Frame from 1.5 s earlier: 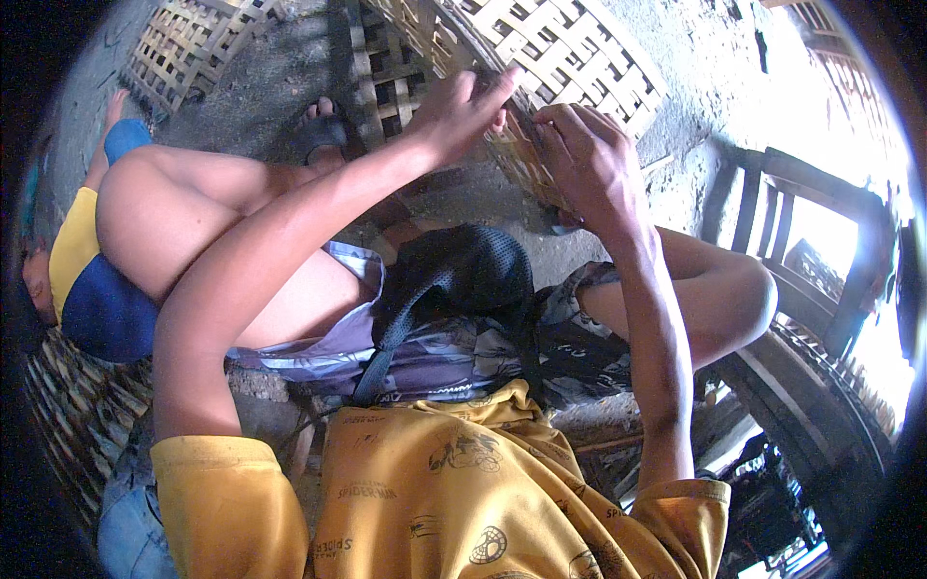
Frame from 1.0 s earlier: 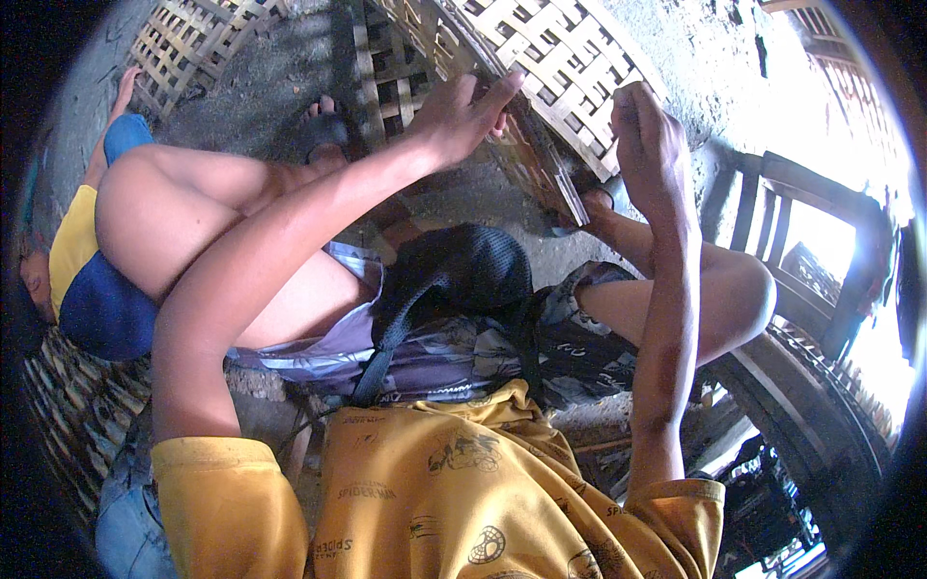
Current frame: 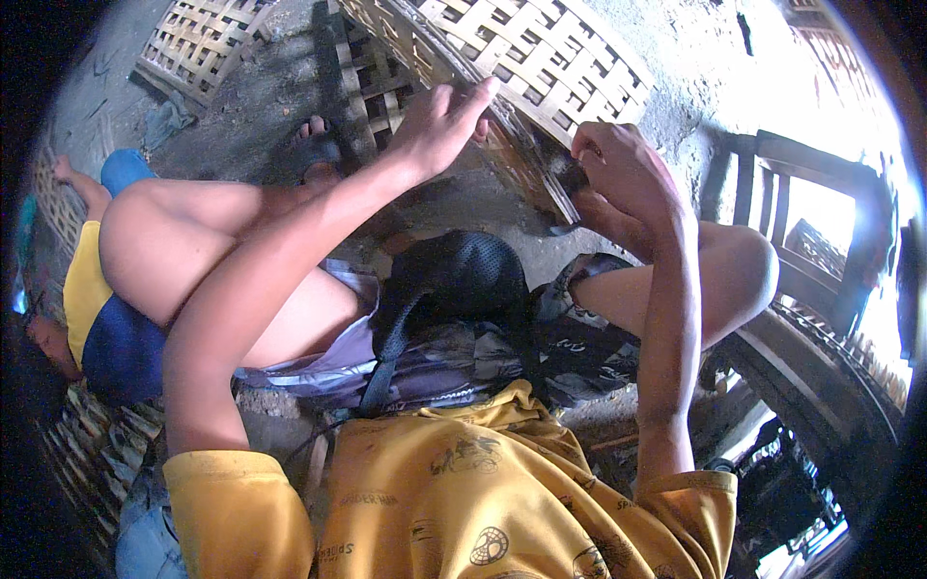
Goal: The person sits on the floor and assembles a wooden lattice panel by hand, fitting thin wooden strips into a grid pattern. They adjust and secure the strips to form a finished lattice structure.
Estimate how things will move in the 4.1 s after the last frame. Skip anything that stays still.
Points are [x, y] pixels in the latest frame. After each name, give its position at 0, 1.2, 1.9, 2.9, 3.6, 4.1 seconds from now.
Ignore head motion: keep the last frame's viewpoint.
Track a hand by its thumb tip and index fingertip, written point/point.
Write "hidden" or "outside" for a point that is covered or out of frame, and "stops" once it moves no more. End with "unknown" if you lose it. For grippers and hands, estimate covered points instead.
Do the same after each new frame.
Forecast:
woven bamboo lattice panel: [456, 87] [445, 81] [458, 80] [434, 89] [435, 69] [415, 55]
short flat bamboo stick: [656, 154] [656, 154] [656, 154] [653, 153] [698, 77] [570, 12]
left hand: [500, 82]/[488, 123] [442, 72]/[476, 108] [449, 71]/[479, 105] [416, 100]/[433, 116] [490, 98]/[480, 129] [405, 21]/[437, 92]
right hand: [572, 148]/[575, 145] [520, 112]/[526, 113] [544, 97]/[547, 97] [605, 179]/[605, 180] [668, 129]/[669, 127] [623, 36]/[623, 29]

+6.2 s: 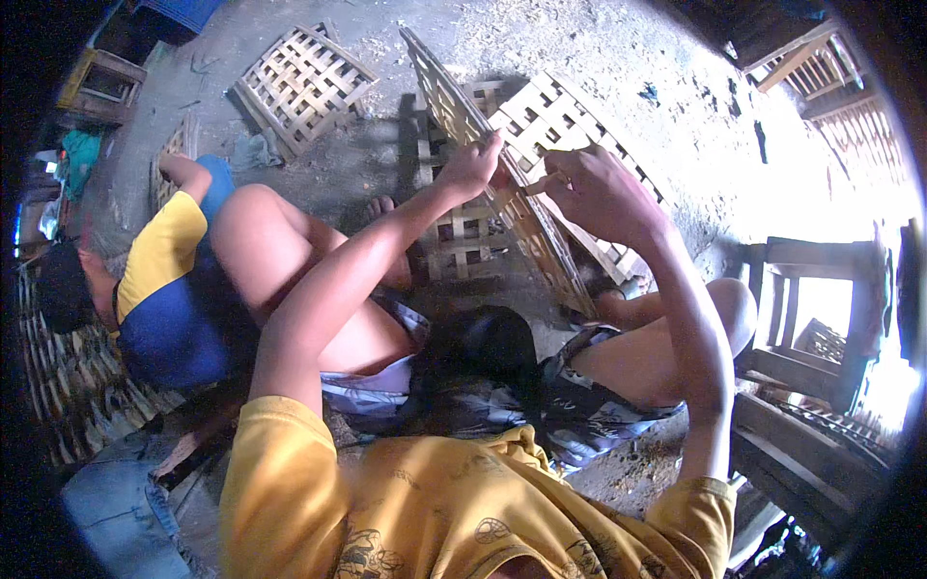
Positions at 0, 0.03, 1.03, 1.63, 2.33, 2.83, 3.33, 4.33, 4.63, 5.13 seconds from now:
woven bamboo lattice panel: [500, 177] [502, 179] [514, 196] [516, 193] [518, 203] [519, 205] [517, 206] [518, 206] [514, 198] [510, 195]
short flat bamboo stick: [547, 184] [549, 186] [565, 206] [572, 194] [577, 212] [574, 217] [572, 225] [575, 232] [569, 227] [569, 196]
left hand: [502, 136]/[499, 147] [502, 137]/[498, 152] [519, 188]/[525, 171] [521, 203]/[529, 178] [520, 202]/[526, 175] [512, 198]/[526, 177] [515, 198]/[529, 180] [532, 176]/[519, 197] [524, 174]/[515, 195] [516, 213]/[525, 199]
right hand: [548, 182]/[554, 180] [551, 184]/[557, 182] [561, 196]/[560, 200] [566, 167]/[569, 174] [574, 199]/[573, 198] [573, 206]/[573, 204] [574, 221]/[573, 215] [565, 227]/[571, 224] [567, 221]/[570, 218] [573, 192]/[568, 177]

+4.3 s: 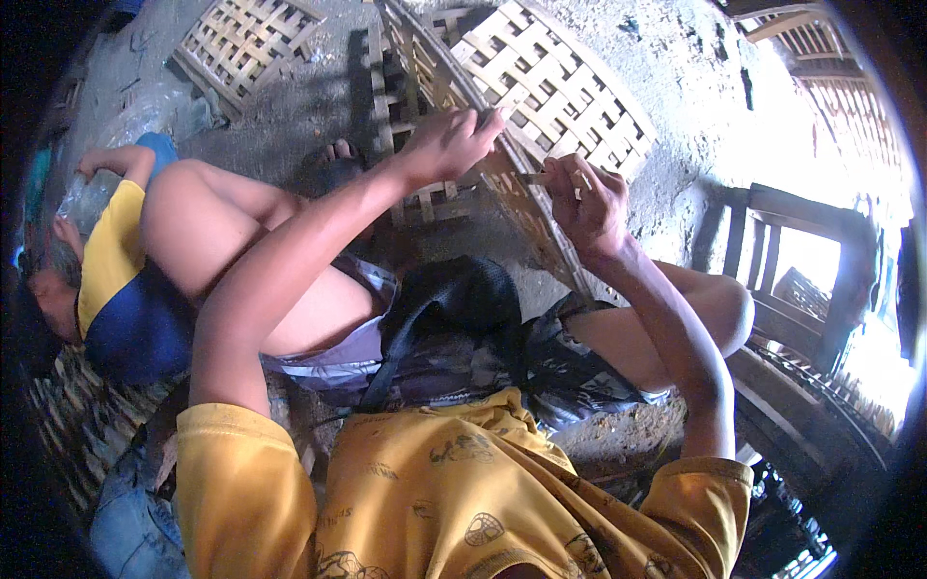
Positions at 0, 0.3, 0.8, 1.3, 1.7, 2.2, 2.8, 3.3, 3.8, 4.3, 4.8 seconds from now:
woven bamboo lattice panel: [485, 148] [481, 139] [476, 136] [470, 135] [468, 137] [467, 138] [464, 134] [469, 134] [473, 138] [478, 142] [482, 151]
short flat bamboo stick: [553, 178] [548, 173] [548, 138] [503, 114] [492, 130] [446, 73] [437, 57] [465, 90] [507, 136] [525, 166] [547, 222]
left hand: [501, 114]/[486, 137] [492, 112]/[482, 135] [484, 156]/[493, 140] [488, 152]/[453, 164] [491, 151]/[448, 176] [488, 146]/[459, 166] [465, 165]/[469, 155] [473, 164]/[492, 150] [479, 160]/[484, 150] [481, 130]/[474, 146] [485, 130]/[468, 151]
right hand: [542, 173]/[550, 169] [545, 166]/[549, 162] [553, 135]/[547, 117] [505, 128]/[500, 104] [512, 148]/[508, 131] [471, 101]/[464, 79] [470, 92]/[449, 58] [482, 98]/[482, 93] [520, 144]/[519, 134] [551, 184]/[547, 177] [575, 247]/[568, 233]

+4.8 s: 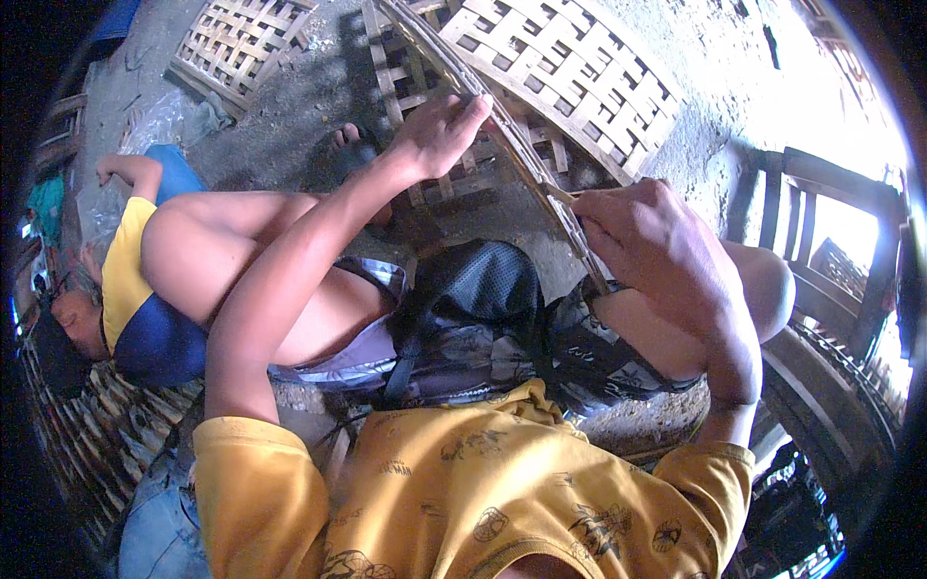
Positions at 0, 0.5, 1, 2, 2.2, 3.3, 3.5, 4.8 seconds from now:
woven bamboo lattice panel: [492, 122] [496, 121] [495, 119] [505, 135] [507, 132] [519, 133] [510, 126] [515, 123]
short flat bamboo stick: [565, 198] [588, 230] [590, 222] [591, 226] [592, 224] [599, 218] [583, 224] [566, 178]
left hand: [491, 99]/[478, 123] [492, 93]/[474, 125] [488, 88]/[478, 110] [496, 100]/[483, 125] [498, 103]/[481, 126] [512, 86]/[485, 115] [501, 88]/[479, 118] [507, 88]/[490, 108]
right hand: [598, 226]/[590, 209] [617, 249]/[607, 235] [632, 291]/[619, 229] [585, 234]/[594, 226] [588, 235]/[599, 224] [619, 258]/[625, 235] [595, 249]/[606, 243] [598, 210]/[567, 153]

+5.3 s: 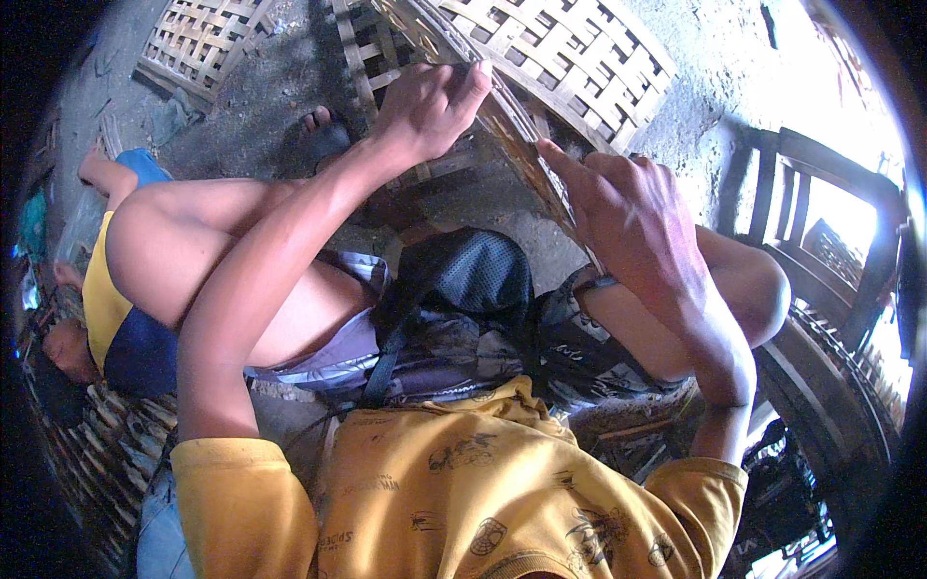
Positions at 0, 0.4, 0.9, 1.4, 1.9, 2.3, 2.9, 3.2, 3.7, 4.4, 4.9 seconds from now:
short flat bamboo stick: hidden hidden hidden hidden hidden [604, 191] [577, 187] [585, 182] stops
left hand: [494, 71]/[467, 88] [486, 63]/[465, 88] [488, 63]/[470, 78] [483, 60]/[461, 87] [490, 66]/[466, 92] [478, 69]/[465, 79] [483, 60]/[464, 87] [485, 59]/[466, 83] [483, 55]/[462, 79] [476, 52]/[456, 80] [486, 51]/[466, 75]
right hand: [582, 196]/[546, 147] [626, 214]/[597, 185] [595, 194]/[561, 163] [601, 190]/[569, 164] [609, 227]/[583, 210] [598, 203]/[599, 184] [566, 197]/[574, 183] [582, 192]/[589, 185] [579, 204]/[586, 190] [591, 203]/[592, 195] [602, 205]/[607, 183]

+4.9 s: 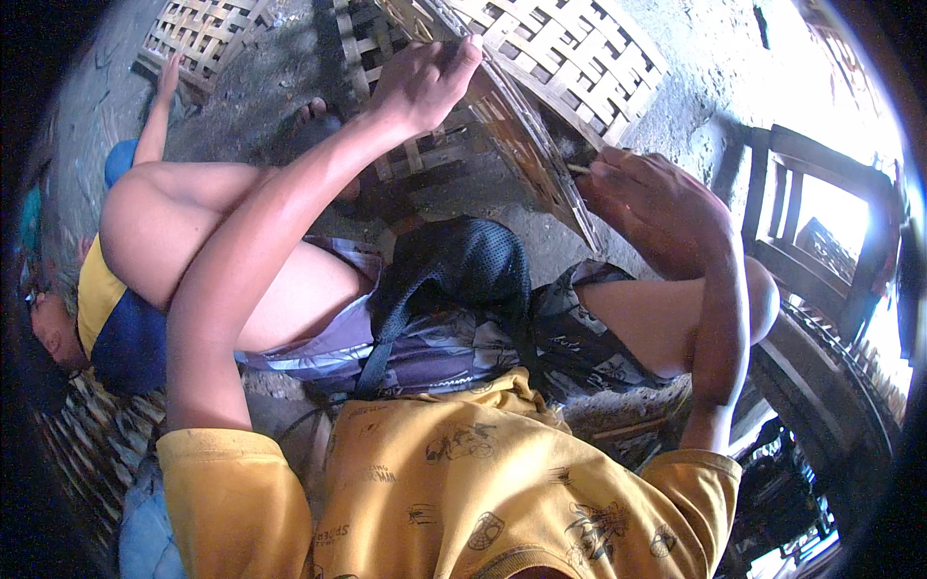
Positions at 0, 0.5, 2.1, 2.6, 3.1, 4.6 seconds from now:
short flat bamboo stick: [582, 169] [577, 174] [587, 166] [606, 186] [583, 168] [554, 141]
left hand: [478, 41]/[458, 67] [477, 43]/[454, 69] [471, 49]/[444, 79] [477, 38]/[456, 68] [473, 34]/[458, 75] [477, 46]/[463, 53]
right hand: [593, 189]/[597, 169] [596, 180]/[603, 179] [590, 181]/[584, 167] [592, 195]/[601, 175] [591, 182]/[600, 172] [578, 150]/[571, 133]

